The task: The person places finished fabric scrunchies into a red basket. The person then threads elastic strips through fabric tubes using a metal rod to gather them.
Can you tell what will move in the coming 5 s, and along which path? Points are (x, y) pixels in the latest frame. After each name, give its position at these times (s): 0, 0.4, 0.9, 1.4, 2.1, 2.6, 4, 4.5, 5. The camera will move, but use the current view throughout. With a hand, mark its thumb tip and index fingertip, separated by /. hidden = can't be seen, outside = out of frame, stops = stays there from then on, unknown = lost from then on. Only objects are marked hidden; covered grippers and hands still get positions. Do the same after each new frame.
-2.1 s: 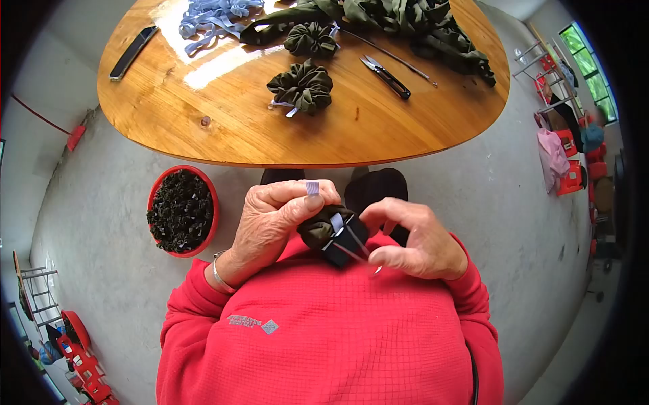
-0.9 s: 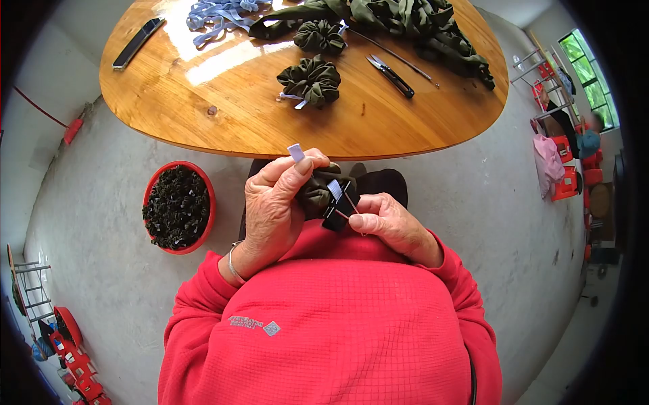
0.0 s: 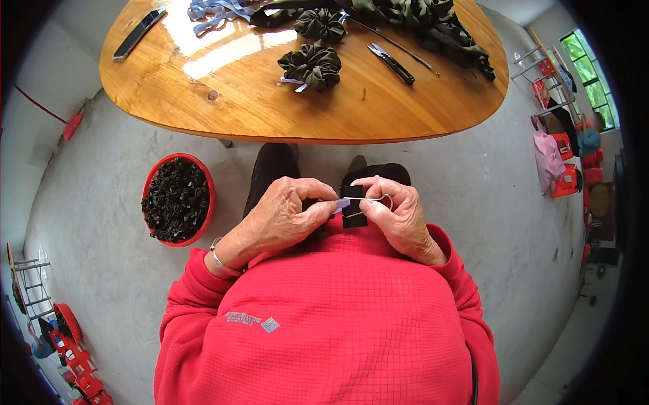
olive green fabric scrunchie: (312, 208) (316, 213) (312, 219) (321, 206) (334, 209) (327, 198) (320, 205) (290, 217) (295, 234)
black binder clip: (353, 207) (350, 208) (372, 181) (435, 72) (420, 56) stops
left hand: (334, 206)/(334, 206) (336, 217)/(336, 211) (332, 199)/(332, 203) (343, 183)/(345, 193) (350, 192)/(351, 197) (348, 203)/(349, 198) (309, 166)/(327, 179) (296, 185)/(302, 208) (314, 212)/(315, 226)
right hand: (362, 204)/(369, 211) (360, 205)/(368, 213) (380, 179)/(386, 181) (430, 82)/(439, 79) (358, 194)/(360, 180) (366, 194)/(370, 189) (357, 188)/(360, 189) (348, 187)/(348, 187) (323, 207)/(318, 201)

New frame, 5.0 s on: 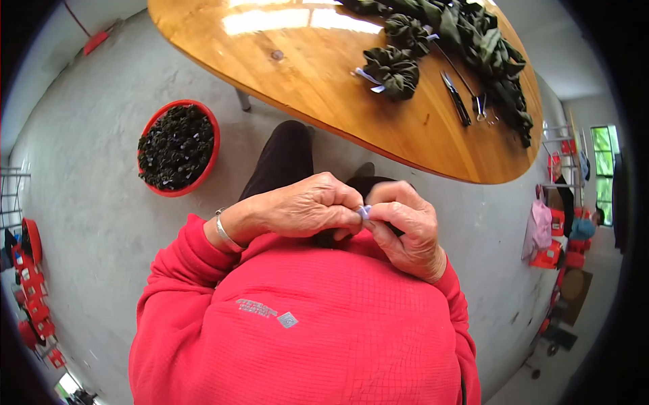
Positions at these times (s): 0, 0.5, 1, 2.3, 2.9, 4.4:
olive green fabric scrunchie: (333, 237) (342, 246) (341, 248) (335, 241) (340, 242) (369, 236)
left hand: (362, 221)/(354, 234) (370, 233)/(363, 243) (380, 228)/(364, 243) (367, 219)/(364, 231) (370, 228)/(368, 235) (369, 207)/(384, 203)
right hand: (368, 218)/(371, 212) (376, 231)/(385, 228) (375, 235)/(384, 230) (369, 241)/(371, 234) (373, 233)/(375, 222) (384, 227)/(385, 218)

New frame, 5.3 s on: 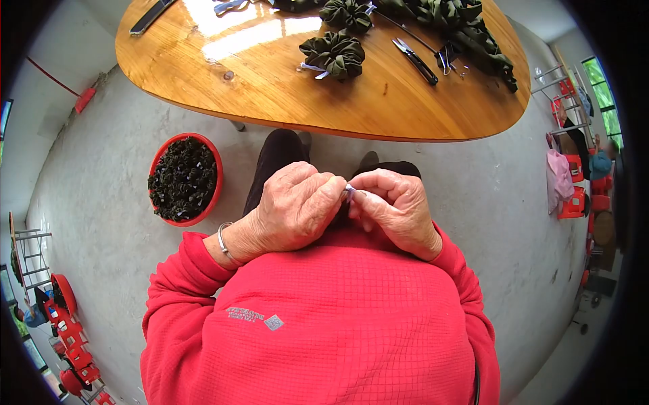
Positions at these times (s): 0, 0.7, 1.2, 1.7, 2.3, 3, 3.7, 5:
olive green fabric scrunchie: (341, 216) (340, 214) (340, 214) (329, 204) (327, 204) (332, 197) (354, 51) (384, 43)
olive green fabric scrunchie: (333, 55) (333, 55) (333, 55) (333, 55) (333, 55) (333, 55) (352, 63) (388, 58)
olive green fabric scrunchie: (346, 14) (346, 14) (346, 14) (346, 14) (346, 14) (346, 14) (346, 14) (381, 31)
left hand: (333, 195)/(341, 183) (335, 202)/(341, 181) (331, 204)/(337, 190) (314, 186)/(314, 181) (310, 181)/(320, 176) (331, 201)/(334, 157) (354, 65)/(352, 31) (380, 54)/(372, 32)
right hand: (356, 194)/(347, 188) (356, 193)/(347, 195) (360, 203)/(360, 208) (366, 215)/(365, 218) (361, 216)/(363, 223) (376, 211)/(369, 219) (395, 95)/(399, 92) (398, 99)/(397, 100)

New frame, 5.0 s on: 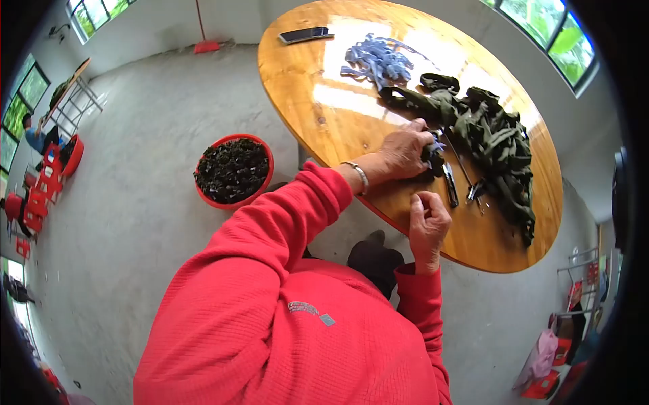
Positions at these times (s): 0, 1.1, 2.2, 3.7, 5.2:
olive green fabric scrunchie: (432, 158) (220, 190) (227, 144) hidden hidden
olive green fabric scrunchie: (429, 170) (222, 200) hidden hidden hidden
olive green fabric scrunchie: (433, 147) (223, 179) hidden hidden hidden
left hand: (425, 164)/(428, 145) (216, 184)/(223, 182) (232, 144)/(226, 145) (232, 144)/(224, 138) (201, 148)/(197, 151)
right hand: (416, 198)/(416, 199) (340, 125)/(342, 120) (282, 90)/(296, 85) (285, 89)/(294, 86) (261, 61)/(280, 53)

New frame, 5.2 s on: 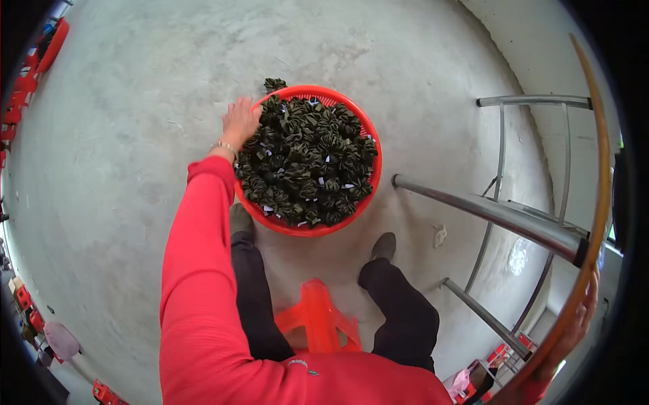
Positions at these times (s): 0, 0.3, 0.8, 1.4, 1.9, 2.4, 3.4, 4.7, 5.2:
olive green fabric scrunchie: (275, 85) (275, 85) (282, 82) (286, 57) (312, 106) hidden hidden hidden hidden
left hand: (260, 107)/(249, 105) (266, 99)/(255, 108) (287, 81)/(282, 79) (284, 60)/(290, 49) (321, 115)/(319, 109) (294, 123)/(283, 107) (237, 327)/(225, 311) (505, 398)/(517, 391) (506, 395)/(518, 388)

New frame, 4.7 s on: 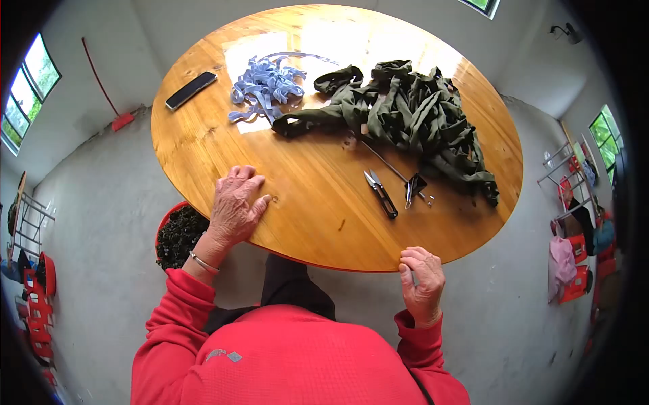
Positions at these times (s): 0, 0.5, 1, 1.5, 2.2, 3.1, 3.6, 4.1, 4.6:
black binder clip: (415, 186) (415, 186) (415, 186) (415, 186) (415, 186) (423, 194) (417, 183) (356, 240) (364, 222)
left hand: (267, 199)/(260, 181) (267, 198)/(260, 179) (268, 200)/(259, 179) (265, 201)/(261, 178) (318, 201)/(327, 182) (413, 195)/(421, 183) (412, 189)/(400, 187) (347, 242)/(334, 241) (242, 118)/(239, 116)
right hand: (403, 265)/(405, 260) (417, 232)/(421, 254) (421, 228)/(422, 253) (417, 231)/(421, 250) (417, 232)/(422, 251) (420, 232)/(424, 254) (418, 235)/(426, 239) (356, 267)/(368, 230) (357, 244)/(369, 226)

